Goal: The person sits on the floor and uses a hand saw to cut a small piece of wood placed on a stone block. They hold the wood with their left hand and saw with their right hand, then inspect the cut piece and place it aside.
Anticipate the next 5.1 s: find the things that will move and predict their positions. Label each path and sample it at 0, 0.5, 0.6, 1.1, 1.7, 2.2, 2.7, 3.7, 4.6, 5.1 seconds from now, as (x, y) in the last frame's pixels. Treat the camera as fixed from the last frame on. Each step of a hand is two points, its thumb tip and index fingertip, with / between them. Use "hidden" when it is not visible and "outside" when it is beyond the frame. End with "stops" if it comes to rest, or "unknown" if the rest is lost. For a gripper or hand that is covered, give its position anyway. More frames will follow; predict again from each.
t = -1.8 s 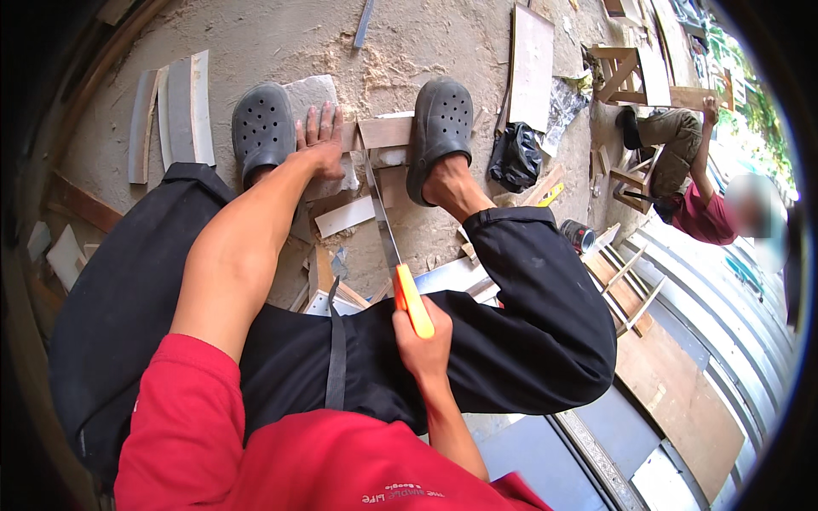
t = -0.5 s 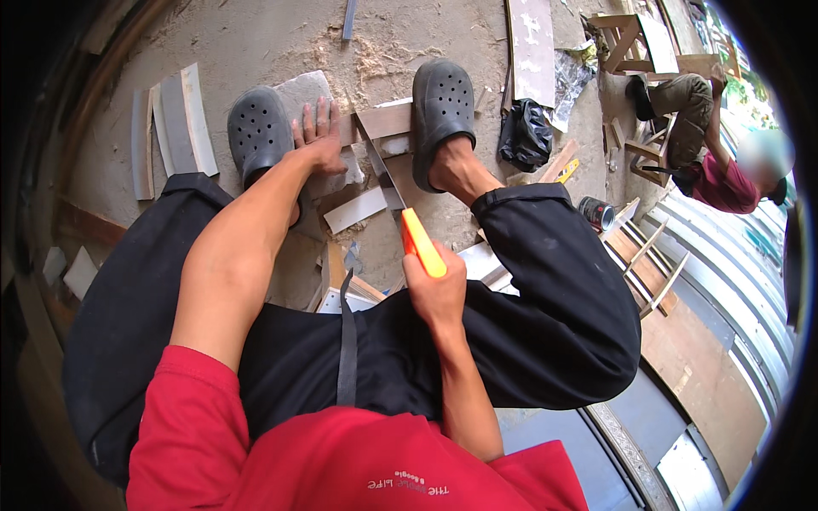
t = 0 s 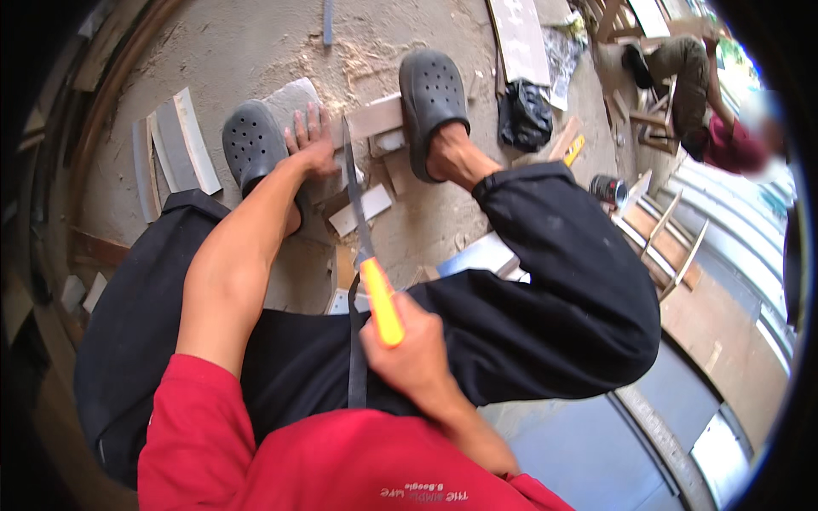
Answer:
hand saw with orange-yellow handle: (367, 255) (410, 244) (412, 242) (403, 225) (409, 236) (384, 192) (383, 201) (384, 196) (378, 213) (378, 210)
small wood piece with one white face: (332, 130) (324, 132) (324, 134) (325, 137) (330, 136) (327, 135) (326, 136) (332, 134) (316, 135) (317, 131)
left hand: (334, 173)/(321, 112) (326, 152)/(318, 119) (318, 149)/(316, 123) (315, 142)/(315, 134) (316, 143)/(316, 140) (314, 144)/(315, 135) (311, 143)/(315, 132) (318, 146)/(322, 124) (312, 152)/(310, 122) (311, 151)/(309, 121)
right hand: (370, 318)/(384, 308) (412, 295)/(426, 305) (412, 293)/(425, 302) (409, 269)/(418, 274) (411, 285)/(418, 285) (392, 240)/(401, 247) (390, 253)/(398, 259) (393, 247)/(399, 258) (391, 270)/(398, 270) (378, 275)/(388, 273)

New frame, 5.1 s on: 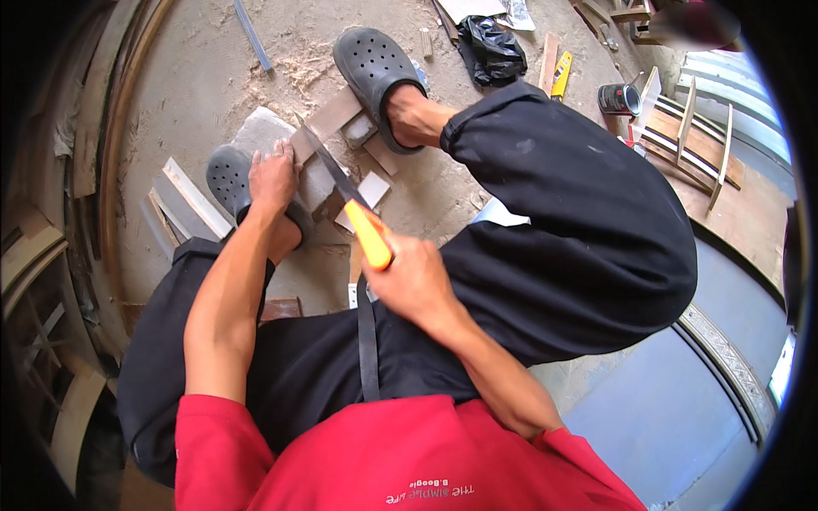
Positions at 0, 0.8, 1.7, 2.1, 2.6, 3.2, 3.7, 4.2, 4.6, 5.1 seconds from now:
hand saw with orange-yellow handle: (350, 202) (353, 207) (385, 221) (377, 212) (351, 190) (388, 212) (353, 185) (372, 206) (377, 212) (357, 168)
left hand: (297, 167)/(285, 142) (296, 166)/(282, 143) (294, 162)/(291, 138) (296, 165)/(293, 139) (296, 164)/(291, 138) (300, 164)/(295, 139) (299, 164)/(295, 138) (299, 165)/(295, 142) (293, 162)/(288, 136) (316, 167)/(293, 137)
right hand: (369, 264)/(382, 259) (376, 260)/(384, 260) (399, 267)/(406, 272) (389, 252)/(403, 258) (379, 245)/(394, 249) (406, 259)/(420, 265) (380, 236)/(394, 242) (393, 257)/(406, 261) (396, 262)/(411, 266) (377, 204)/(391, 213)

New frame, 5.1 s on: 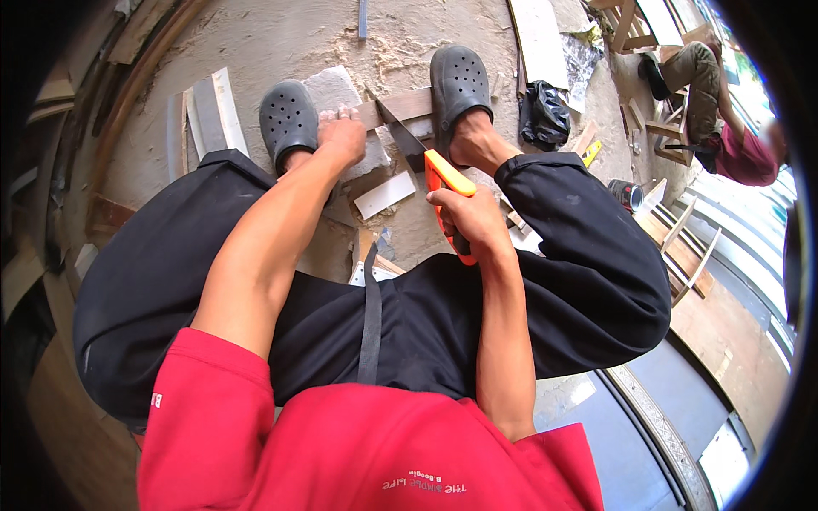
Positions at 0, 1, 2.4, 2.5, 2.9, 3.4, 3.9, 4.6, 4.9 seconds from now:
hand saw with orange-yellow handle: (428, 158) (413, 166) (429, 187) (424, 185) (415, 178) (441, 221) (420, 173) (433, 192) (419, 177)
left hand: (360, 144)/(352, 108) (345, 131)/(351, 112) (347, 138)/(355, 116) (346, 138)/(353, 115) (340, 136)/(348, 112) (341, 136)/(349, 111) (343, 136)/(351, 111) (348, 134)/(353, 112) (350, 133)/(353, 113)
right hand: (431, 196)/(440, 209) (410, 206)/(423, 236) (433, 238)/(440, 252) (432, 238)/(439, 252) (422, 238)/(430, 247) (439, 267)/(445, 278) (427, 233)/(433, 246) (444, 254)/(454, 267) (427, 232)/(435, 245)

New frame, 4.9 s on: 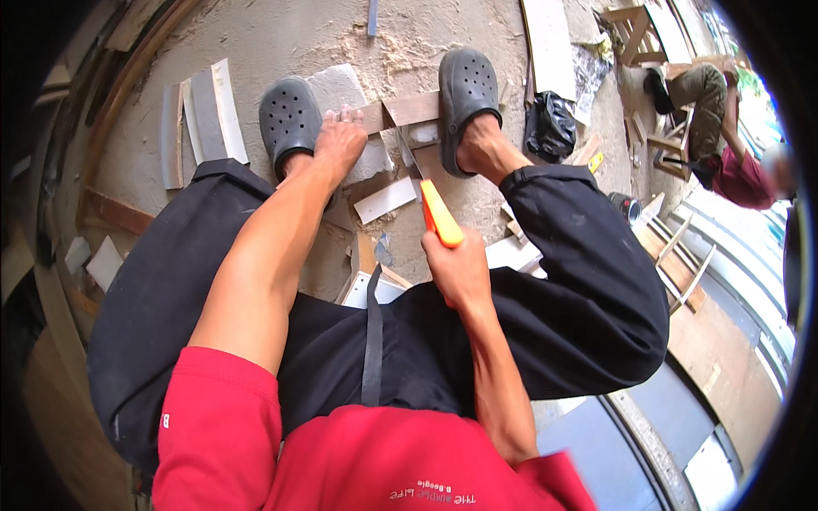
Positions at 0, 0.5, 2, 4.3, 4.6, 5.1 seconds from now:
hand saw with orange-yellow handle: (424, 181) (439, 205) (494, 193) (375, 203) (361, 187) (324, 214)
small wood piece with one white face: (367, 119) (367, 115) (359, 106) (336, 281) (329, 268) (313, 300)
left hand: (350, 129)/(354, 109) (348, 130)/(354, 107) (351, 75)/(376, 54) (261, 210)/(263, 216) (238, 194)/(248, 209) (233, 256)/(249, 263)
right hand: (431, 240)/(438, 252) (439, 257)/(443, 270) (475, 266)/(474, 278) (380, 295)/(393, 285) (370, 282)/(384, 271) (357, 305)/(366, 288)

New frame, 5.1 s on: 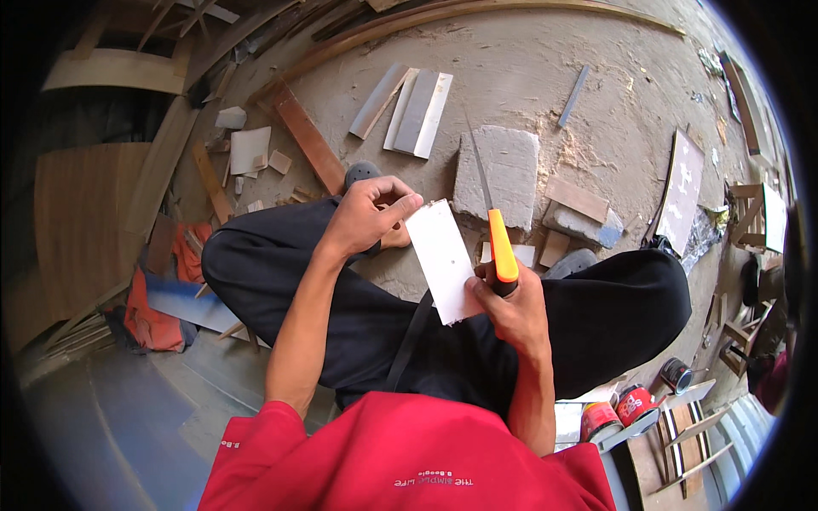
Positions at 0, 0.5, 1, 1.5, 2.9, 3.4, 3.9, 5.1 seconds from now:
hand saw with orange-yellow handle: (493, 210) (499, 216) (505, 223) (503, 225) (572, 236) (633, 313) (631, 298) (620, 294)
small wood piece with one white face: (444, 261) (468, 267) (473, 275) (471, 277) (509, 267) (560, 323) (560, 328) (556, 311)
left hand: (416, 191)/(414, 209) (373, 168)/(361, 187) (463, 229)/(461, 221) (448, 207)/(444, 219) (493, 210)/(500, 212) (583, 258)/(572, 264) (567, 266)/(555, 263) (554, 253)/(551, 271)
right hand: (473, 283)/(484, 279) (490, 288)/(501, 286) (494, 298)/(501, 280) (495, 301)/(499, 281) (531, 290)/(538, 290) (579, 354)/(582, 358) (582, 348)/(592, 353) (577, 331)/(580, 337)

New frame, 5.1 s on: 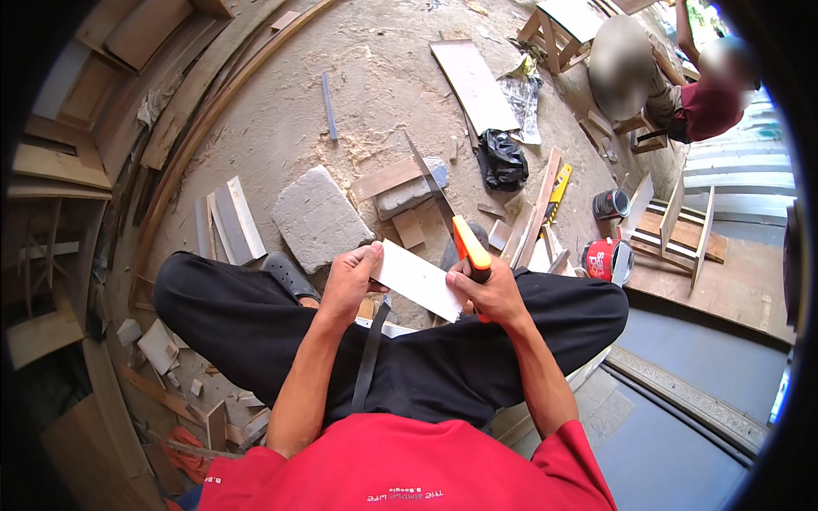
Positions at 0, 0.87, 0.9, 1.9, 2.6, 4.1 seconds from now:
hand saw with orange-yellow handle: (456, 217) (474, 210) (475, 210) (489, 205) (473, 211) (452, 161)
small wood piece with one white face: (419, 280) (428, 276) (427, 277) (446, 262) (437, 271) (424, 234)
left hand: (375, 243)/(392, 256) (376, 242)/(396, 252) (376, 240)/(395, 250) (410, 223)/(402, 233) (399, 242)/(394, 244) (370, 220)/(384, 224)
right hand: (450, 277)/(459, 278) (464, 269)/(477, 272) (464, 269)/(478, 272) (477, 261)/(488, 266) (464, 265)/(473, 267) (456, 219)/(467, 219)

